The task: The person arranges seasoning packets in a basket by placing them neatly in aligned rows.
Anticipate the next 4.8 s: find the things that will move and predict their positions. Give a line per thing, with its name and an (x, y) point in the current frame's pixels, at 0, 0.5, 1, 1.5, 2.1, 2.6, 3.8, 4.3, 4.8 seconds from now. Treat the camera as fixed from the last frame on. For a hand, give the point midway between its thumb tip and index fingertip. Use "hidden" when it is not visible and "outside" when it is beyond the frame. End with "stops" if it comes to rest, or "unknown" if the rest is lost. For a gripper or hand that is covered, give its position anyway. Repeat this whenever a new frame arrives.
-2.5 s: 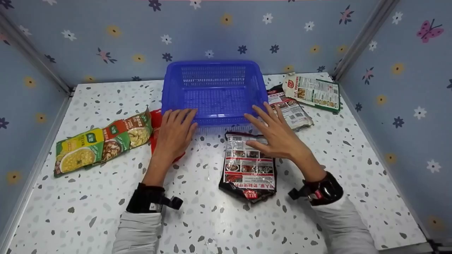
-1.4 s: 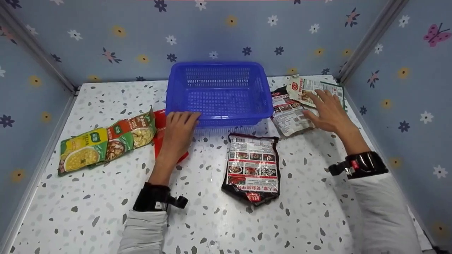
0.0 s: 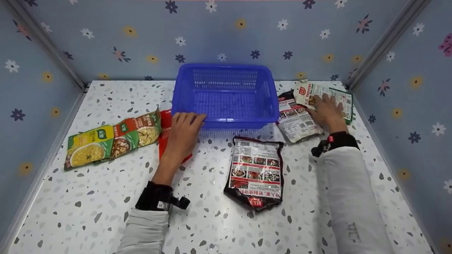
white and green mushroom soup packet: (324, 97) (325, 98) (328, 101) (328, 99) (345, 98) (346, 94) (282, 65) (271, 76) (268, 79)
right hand: (304, 98) (310, 103) (320, 107) (331, 105) (353, 100) (352, 101) (285, 66) (270, 76) (268, 82)

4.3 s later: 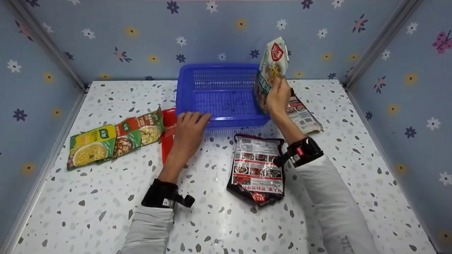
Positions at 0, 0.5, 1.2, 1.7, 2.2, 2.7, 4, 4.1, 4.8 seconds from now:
right hand: (270, 74) (268, 81) (265, 89) (270, 87) (274, 85) (283, 90) (296, 100) (294, 103) (294, 109)

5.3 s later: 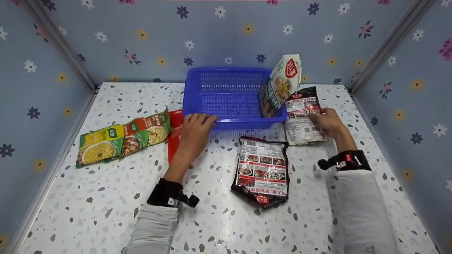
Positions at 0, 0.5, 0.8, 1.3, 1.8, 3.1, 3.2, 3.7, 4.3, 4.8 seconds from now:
purple and cream fish seasoning packet: (304, 116) (312, 115) (323, 116) (343, 115) (317, 105) (273, 93) (277, 90) (273, 96) stops
left hand: (211, 117) (211, 117) (211, 117) (211, 117) (211, 117) (212, 112) (214, 109) (235, 115) (242, 122) (241, 121)
right hand: (305, 110) (313, 109) (325, 110) (343, 111) (317, 99) (270, 94) (270, 95) (265, 99) (261, 101) (260, 101)

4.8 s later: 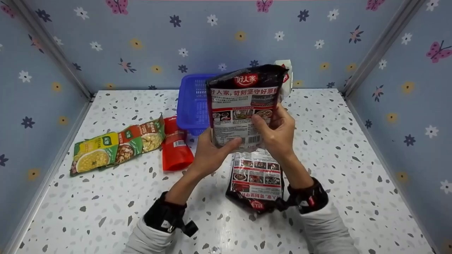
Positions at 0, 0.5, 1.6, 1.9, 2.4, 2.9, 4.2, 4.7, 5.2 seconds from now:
purple and cream fish seasoning packet: (243, 109) (237, 107) (241, 110) (242, 111) (242, 110) (245, 106) (276, 92) stops
left hand: (233, 127) (226, 123) (218, 121) (224, 124) (223, 123) (228, 125) (206, 118) (204, 123) (203, 124)
right hand: (251, 107) (254, 101) (237, 116) (246, 112) (246, 112) (249, 109) (286, 92) stops

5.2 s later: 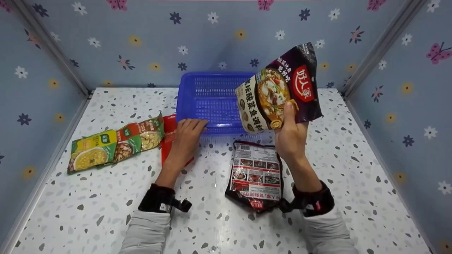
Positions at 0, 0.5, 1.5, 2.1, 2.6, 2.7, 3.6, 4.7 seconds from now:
purple and cream fish seasoning packet: (277, 92) (276, 91) (261, 79) (259, 85) (258, 86) (258, 86) (258, 87) (259, 91)
right hand: (286, 90) (285, 89) (265, 75) (254, 87) (251, 90) (252, 90) (248, 89) (264, 104)

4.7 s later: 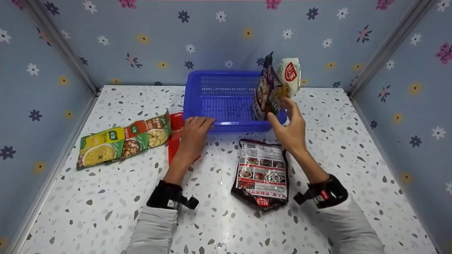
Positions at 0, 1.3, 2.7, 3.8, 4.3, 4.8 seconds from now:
black and red seasoning packet: (261, 174) (261, 173) (263, 174) (259, 144) (258, 129) (260, 129)
right hand: (271, 103) (271, 161) (262, 151) (266, 119) (269, 103) (270, 104)

